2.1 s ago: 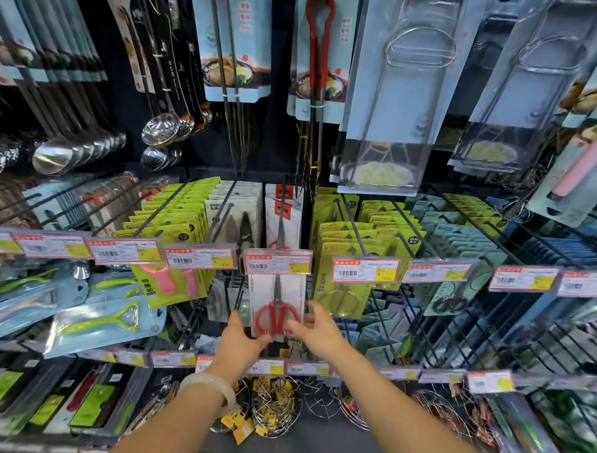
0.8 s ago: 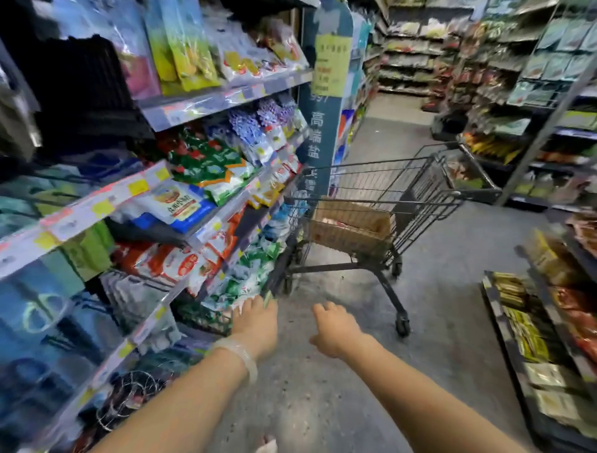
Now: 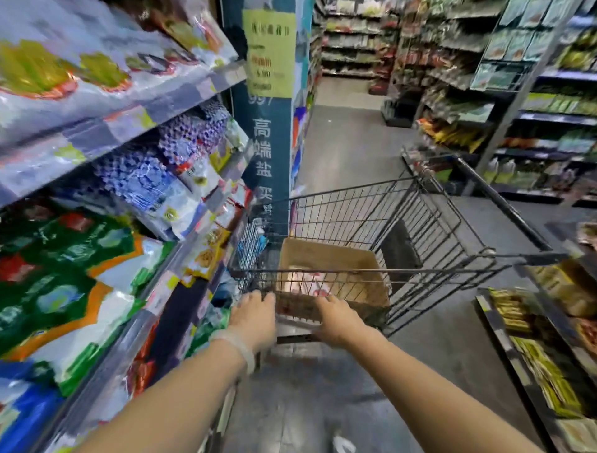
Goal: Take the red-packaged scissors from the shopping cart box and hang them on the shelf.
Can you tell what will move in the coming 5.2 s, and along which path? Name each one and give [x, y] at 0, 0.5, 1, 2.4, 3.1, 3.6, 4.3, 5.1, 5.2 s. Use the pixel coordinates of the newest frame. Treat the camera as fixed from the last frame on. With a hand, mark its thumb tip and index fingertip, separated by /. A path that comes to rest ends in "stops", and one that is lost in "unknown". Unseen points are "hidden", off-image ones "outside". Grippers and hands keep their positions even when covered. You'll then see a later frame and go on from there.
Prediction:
red-handled scissors pack: hidden hidden [307, 266] [294, 262] [287, 224] [229, 288] hidden hidden hidden
red-handled scissors pack: hidden [325, 254] [318, 276] [317, 286] [311, 209] [263, 241] hidden hidden hidden
left hand: [272, 323]/[269, 296] [302, 247]/[292, 237] [309, 271]/[303, 268] [296, 267]/[289, 265] [291, 234]/[281, 229] [244, 299]/[235, 294] unknown
right hand: [310, 328]/[317, 304] [331, 245]/[333, 240] [326, 283]/[329, 285] [314, 301]/[323, 303] [314, 232]/[312, 229] [267, 270]/[258, 262] unknown

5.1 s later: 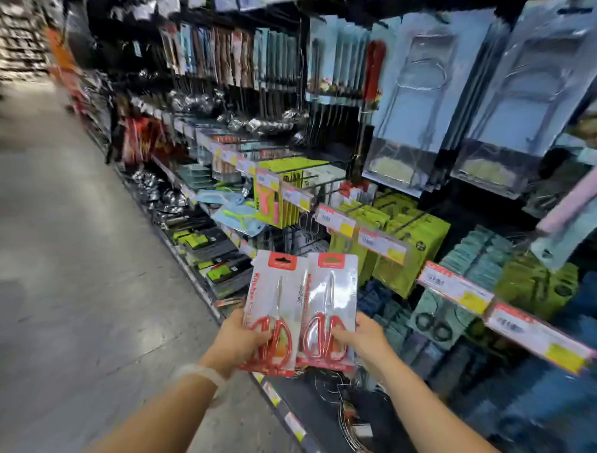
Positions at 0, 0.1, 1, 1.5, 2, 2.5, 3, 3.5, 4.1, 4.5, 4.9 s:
red-handled scissors pack: [276, 312] [272, 301] [250, 236] [254, 239] [261, 242] [289, 234] [294, 232] [308, 230] hidden hidden hidden
red-handled scissors pack: [329, 311] [317, 292] [253, 193] [255, 190] [276, 160] [276, 160] [276, 160] hidden hidden hidden hidden
left hand: [271, 335]/[265, 320] [266, 320]/[261, 307] [239, 248]/[240, 240] [244, 249]/[245, 242] [249, 253]/[252, 244] [278, 239]/[280, 235] [282, 234]/[284, 231] [286, 257]/[282, 240] [387, 373]/[423, 353] outside unknown
right hand: [330, 334]/[334, 320] [321, 323]/[325, 311] [286, 245]/[292, 242] [292, 245]/[296, 242] [290, 236]/[301, 248] [292, 237]/[291, 230] [297, 235]/[298, 227] [302, 254]/[320, 257] [396, 399]/[427, 399] outside unknown

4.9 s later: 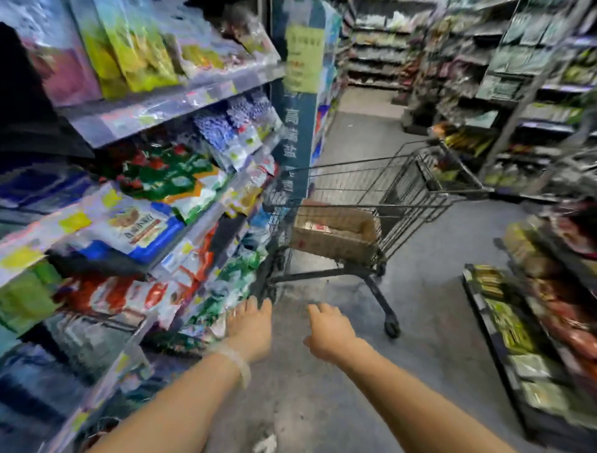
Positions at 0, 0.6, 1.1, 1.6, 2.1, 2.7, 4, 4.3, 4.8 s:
red-handled scissors pack: hidden hidden [309, 234] [309, 234] [310, 235] [301, 220] [278, 196] [245, 216] [156, 407]
red-handled scissors pack: hidden hidden [325, 237] [325, 237] [327, 236] [316, 223] [306, 174] [278, 191] [198, 311]
left hand: [269, 332]/[265, 298] [296, 205]/[297, 192] [310, 189]/[305, 181] [322, 210]/[319, 213] [319, 222]/[312, 224] [305, 205]/[301, 206] [285, 184]/[281, 185] [261, 203]/[257, 204] [209, 369]/[203, 380]
right hand: [306, 335]/[312, 309] [327, 218]/[332, 211] [328, 193]/[332, 188] [329, 223]/[332, 227] [326, 237]/[331, 241] [318, 225]/[320, 226] [311, 180]/[308, 176] [287, 195]/[278, 190] [227, 304]/[200, 302]

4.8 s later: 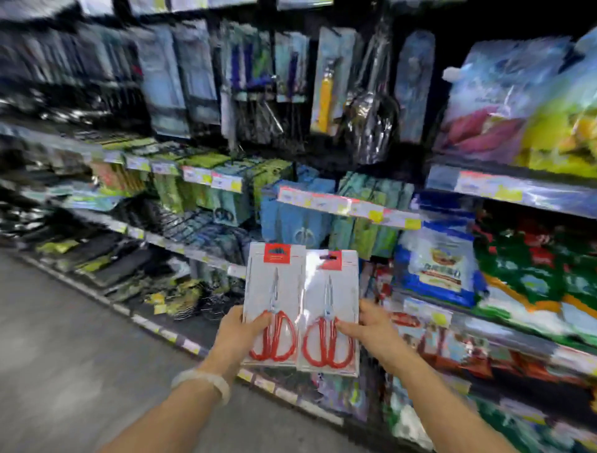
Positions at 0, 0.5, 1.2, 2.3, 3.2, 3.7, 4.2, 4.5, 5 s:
red-handled scissors pack: [273, 304] [143, 259] [71, 205] [62, 178] [86, 158] [71, 155] [59, 142] [59, 142] [76, 155]
red-handled scissors pack: [329, 311] [201, 260] [130, 218] [137, 190] [154, 154] [154, 154] hidden hidden hidden
left hand: [272, 313]/[271, 316] [144, 271]/[142, 269] [79, 219]/[79, 220] [81, 200]/[83, 199] [116, 186]/[117, 187] [110, 190]/[111, 189] [101, 185]/[108, 181] [82, 173]/[94, 163] [73, 177]/[88, 163]
right hand: [332, 329]/[334, 309] [202, 264]/[205, 253] [125, 220]/[127, 212] [124, 186]/[136, 185] [128, 182]/[131, 176] [125, 188]/[128, 182] [131, 183]/[144, 190] [104, 194]/[120, 198] [118, 180]/[125, 179]

